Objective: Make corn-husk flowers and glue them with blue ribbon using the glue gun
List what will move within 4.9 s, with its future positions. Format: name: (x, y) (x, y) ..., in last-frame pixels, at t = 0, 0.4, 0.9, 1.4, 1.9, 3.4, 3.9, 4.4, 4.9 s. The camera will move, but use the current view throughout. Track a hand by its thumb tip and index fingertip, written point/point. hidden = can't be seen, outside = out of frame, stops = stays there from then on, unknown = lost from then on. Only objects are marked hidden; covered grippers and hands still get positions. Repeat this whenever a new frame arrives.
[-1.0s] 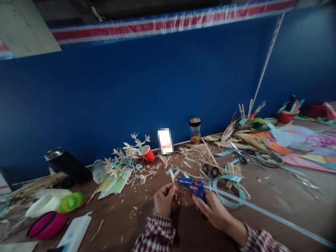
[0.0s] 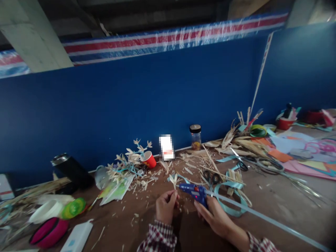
blue hot glue gun: (197, 192) (198, 194) (197, 195) (196, 195) (197, 196) (220, 188) (291, 164) (278, 166) (272, 165)
small corn-husk flower: (174, 181) (174, 182) (174, 182) (174, 184) (174, 182) (175, 180) (175, 181) (175, 181) (160, 181)
left hand: (177, 192)/(179, 197) (177, 192)/(179, 197) (177, 192)/(179, 198) (177, 192)/(179, 197) (177, 192)/(178, 195) (177, 193)/(175, 192) unknown

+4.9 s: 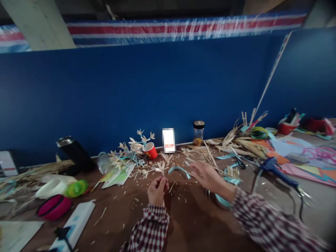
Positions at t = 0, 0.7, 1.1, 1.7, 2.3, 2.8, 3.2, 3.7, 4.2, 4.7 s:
small corn-husk flower: (162, 169) (166, 169) (173, 171) (179, 173) (181, 173) (181, 172) (182, 172) (182, 173) (177, 171) (182, 172)
short light blue ribbon strip: (180, 169) (183, 171) (183, 178) (183, 178) (183, 179) (183, 179) (184, 179) (184, 179) (184, 177) (187, 176)
left hand: (165, 177)/(164, 177) (170, 178)/(168, 178) (177, 181)/(174, 182) (182, 183)/(179, 178) (183, 183)/(180, 178) (182, 182)/(181, 178) (182, 183)/(181, 179) (181, 184)/(182, 178) (178, 181)/(176, 176) (180, 183)/(180, 177)
right hand: (194, 170)/(190, 167) (185, 168)/(183, 171) (186, 175)/(185, 177) (187, 176)/(185, 178) (186, 176)/(185, 178) (186, 177)/(183, 177) (187, 177)/(184, 180) (185, 176)/(182, 180) (189, 172)/(185, 178) (185, 176)/(181, 178)

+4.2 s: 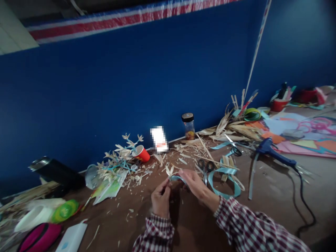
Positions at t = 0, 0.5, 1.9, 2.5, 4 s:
small corn-husk flower: (170, 172) (174, 173) (177, 172) (176, 176) (174, 175)
left hand: (171, 184)/(169, 178) (173, 186)/(173, 179) (174, 179)/(176, 178) (174, 182)/(176, 180) (174, 182)/(175, 181)
right hand: (180, 173)/(177, 180) (177, 178)/(173, 180) (181, 176)/(180, 182) (179, 178)/(180, 185) (176, 183)/(175, 182)

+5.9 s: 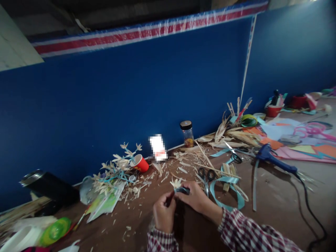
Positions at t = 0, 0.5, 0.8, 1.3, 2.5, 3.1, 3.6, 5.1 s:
right hand: (177, 194)/(178, 196) (178, 191)/(176, 193) (179, 191)/(177, 194) (180, 193)/(179, 196) (180, 192)/(179, 197) (179, 191)/(177, 197) (180, 192)/(179, 196) (282, 164)/(280, 157)

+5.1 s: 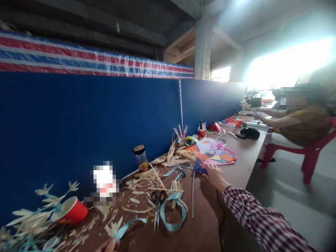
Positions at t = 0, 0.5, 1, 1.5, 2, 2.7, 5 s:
blue hot glue gun: (198, 166) (204, 164) (209, 154) (151, 217) (133, 228) (136, 233) (131, 230)
short light blue ribbon strip: hidden hidden hidden (123, 224) (118, 226) (115, 234) hidden
right hand: (205, 173)/(204, 167) (211, 169)/(208, 164) (212, 160)/(209, 161) (160, 223)/(162, 237) (142, 235)/(139, 244) (143, 239)/(140, 248) (139, 235)/(137, 250)

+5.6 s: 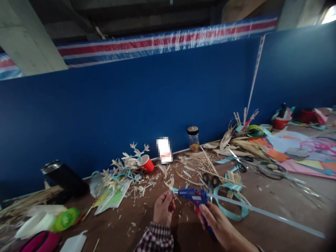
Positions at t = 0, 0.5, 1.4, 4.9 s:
blue hot glue gun: (197, 197) (198, 198) (199, 197) (284, 174)
right hand: (200, 205)/(199, 218) (201, 203)/(196, 214) (201, 203)/(197, 213) (179, 226)/(176, 219)

